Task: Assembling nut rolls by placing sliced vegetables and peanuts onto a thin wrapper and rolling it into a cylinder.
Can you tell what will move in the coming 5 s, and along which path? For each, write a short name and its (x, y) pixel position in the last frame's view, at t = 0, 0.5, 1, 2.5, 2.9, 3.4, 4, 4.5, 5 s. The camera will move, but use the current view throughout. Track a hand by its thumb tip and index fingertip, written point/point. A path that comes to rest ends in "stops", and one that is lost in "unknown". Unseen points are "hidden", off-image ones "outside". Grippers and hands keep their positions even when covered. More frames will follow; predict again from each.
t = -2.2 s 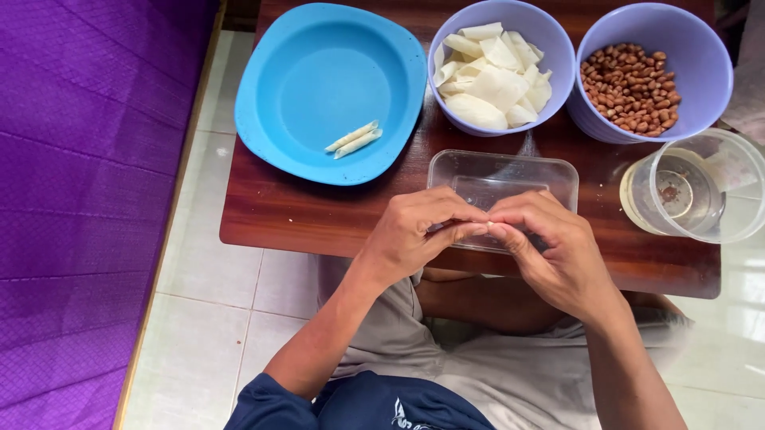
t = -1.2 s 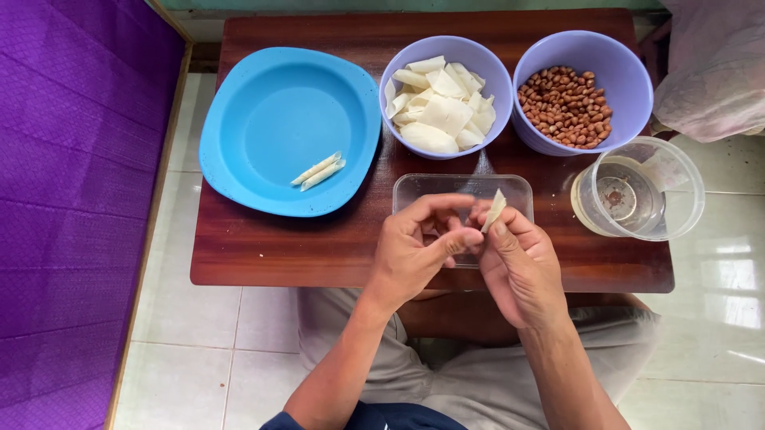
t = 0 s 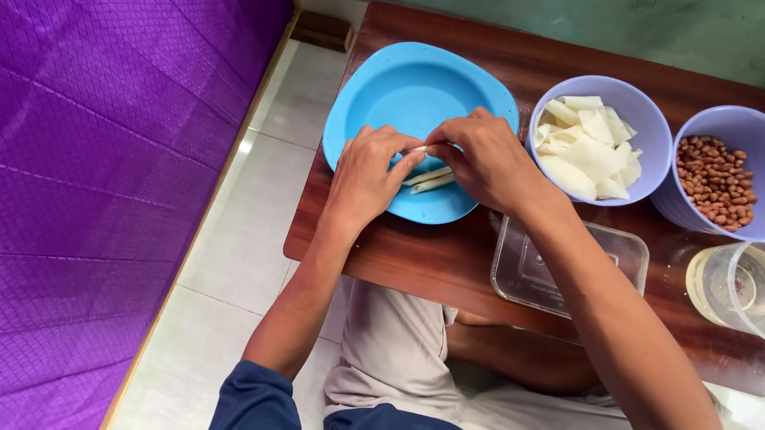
small rolled white wrapper: (422, 149) (426, 153) (437, 160) hidden (486, 162) stops
bunch of white wrapper sheets: hidden hidden hidden (604, 141) (609, 111) (643, 115) (611, 143) (611, 143) hidden
left hand: (418, 154)/(422, 148) (419, 153)/(421, 155) (427, 157)/(426, 155) (513, 156)/(521, 147) (586, 104)/(594, 94) (579, 113)/(585, 96) (549, 107)/(581, 86) (586, 106)/(590, 101) (601, 112)/(617, 90)
right hand: (439, 149)/(439, 153) (441, 156)/(436, 156) (457, 148)/(448, 147) (591, 159)/(600, 122) (615, 130)/(618, 99) (646, 121)/(661, 86) (627, 134)/(626, 114) (653, 142)/(650, 82) (630, 137)/(633, 102)

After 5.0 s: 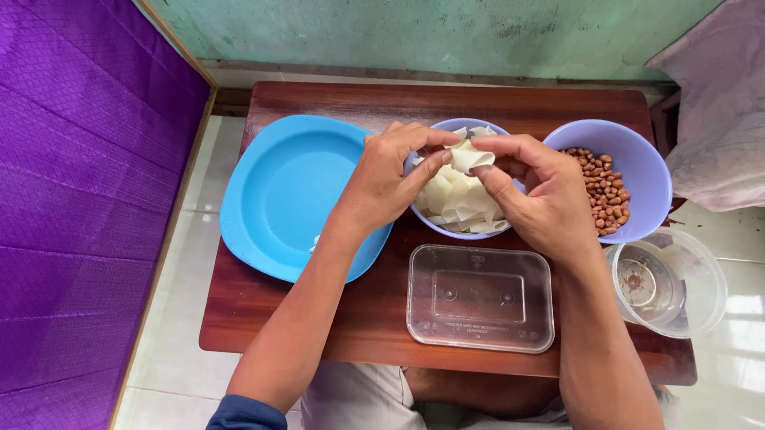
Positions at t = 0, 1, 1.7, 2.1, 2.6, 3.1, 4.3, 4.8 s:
thin white square wrapper: (469, 158) (467, 167) (465, 173) (462, 174) (457, 170) (466, 144) (471, 166) (475, 162)
left hand: (448, 161)/(457, 140) (464, 155)/(471, 146) (459, 146)/(440, 183) (452, 139)/(452, 167) (438, 139)/(437, 176) (452, 147)/(453, 106) (447, 162)/(466, 154) (457, 161)/(466, 138)
right hand: (479, 177)/(474, 147) (477, 156)/(474, 123) (478, 153)/(476, 143) (473, 154)/(467, 153) (473, 174)/(465, 162) (480, 161)/(475, 153) (497, 158)/(484, 161) (517, 145)/(488, 130)

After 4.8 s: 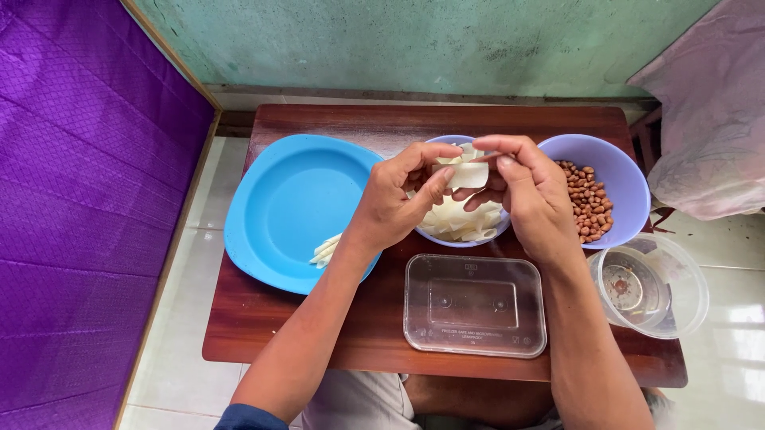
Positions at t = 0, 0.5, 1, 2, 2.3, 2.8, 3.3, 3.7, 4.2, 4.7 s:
thin white square wrapper: (466, 173) (461, 174) (459, 177) (459, 175) (467, 177) (461, 184) (460, 191) (454, 198) (446, 210) (462, 210)
left hand: (449, 173)/(457, 152) (451, 172)/(459, 153) (450, 171)/(460, 155) (454, 180)/(458, 174) (445, 172)/(450, 161) (439, 164)/(451, 146) (442, 168)/(459, 150) (450, 175)/(460, 142) (449, 176)/(461, 144) (456, 181)/(469, 152)
right hand: (505, 158)/(478, 143) (473, 170)/(471, 150) (467, 172)/(468, 150) (472, 180)/(470, 169) (487, 170)/(479, 163) (491, 178)/(490, 165) (480, 182)/(479, 161) (473, 185)/(472, 157) (465, 205)/(464, 156) (484, 186)/(485, 157)

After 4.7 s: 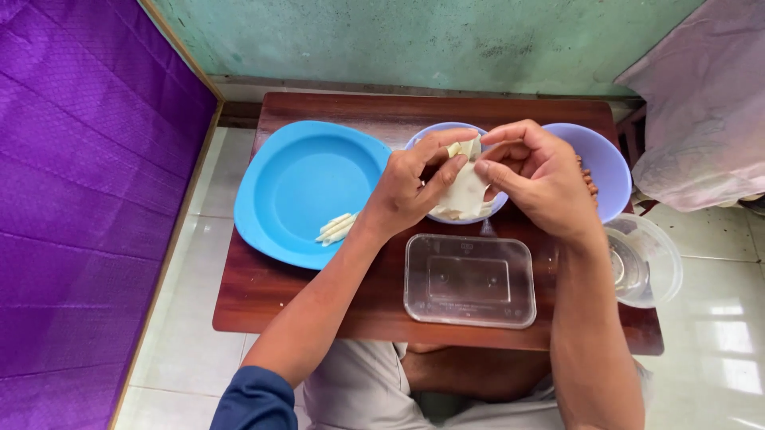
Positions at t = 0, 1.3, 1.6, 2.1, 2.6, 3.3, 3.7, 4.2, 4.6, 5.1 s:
thin white square wrapper: (464, 189) (467, 274) (473, 288) stops
left hand: (459, 159)/(472, 131) (454, 275)/(453, 262) (488, 253)/(496, 242) (531, 216)/(529, 212) (527, 216)/(532, 210) stops
right hand: (485, 167)/(486, 139) (486, 276)/(477, 267) (563, 248)/(548, 235) (539, 203)/(537, 193) (588, 179)/(576, 173) (567, 193)/(554, 191) (589, 182)/(578, 181) (601, 170)/(586, 163) (571, 193)/(560, 176) (590, 187)/(572, 176)

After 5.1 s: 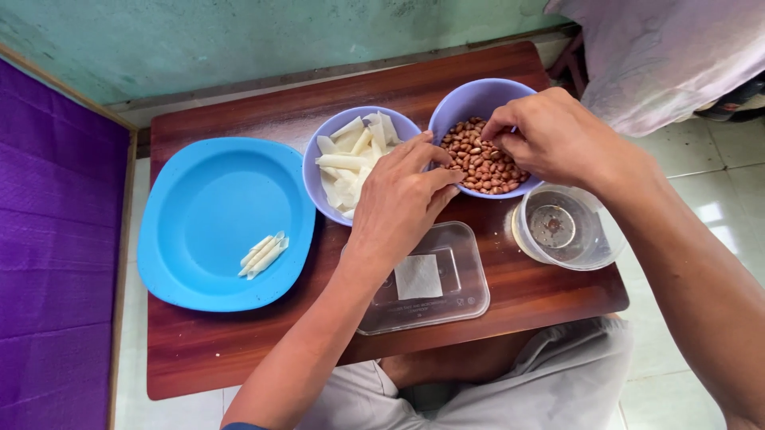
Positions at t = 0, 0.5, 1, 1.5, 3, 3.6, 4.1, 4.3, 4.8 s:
thin white square wrapper: (417, 277) (417, 277) (417, 277) (417, 277) (418, 264) (419, 266) (436, 276) (436, 273) (415, 265)
left hand: (450, 190)/(455, 180) (448, 191)/(453, 180) (455, 187)/(462, 180) (449, 191)/(458, 179) (410, 260)/(399, 237) (417, 254)/(421, 263) (422, 258)/(427, 260) (455, 307)/(436, 241) (402, 247)/(409, 269)
right hand: (513, 141)/(494, 132) (522, 145)/(493, 125) (502, 164)/(494, 167) (515, 150)/(502, 142) (434, 255)/(426, 250) (434, 260)/(426, 257) (438, 260)/(431, 258) (440, 260)/(437, 258) (439, 262)/(437, 243)

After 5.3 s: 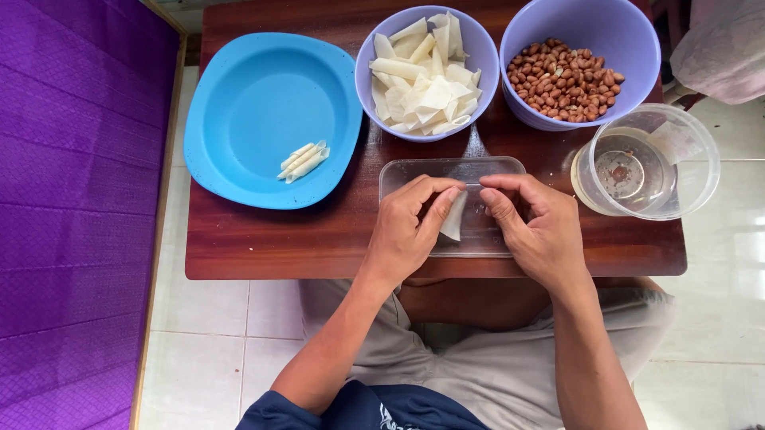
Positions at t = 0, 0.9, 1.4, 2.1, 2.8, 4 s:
thin white square wrapper: (453, 214) (442, 214) (454, 206) (452, 197) stops
left hand: (455, 190)/(467, 190) (435, 187)/(426, 174) (453, 227)/(453, 206) (455, 229)/(445, 225) (452, 224)/(446, 219) (449, 227)/(445, 216)
right hand: (484, 191)/(480, 182) (473, 205)/(476, 187) (477, 200)/(470, 195) (455, 214)/(455, 215) (459, 221)/(456, 218) (460, 218)/(458, 220)

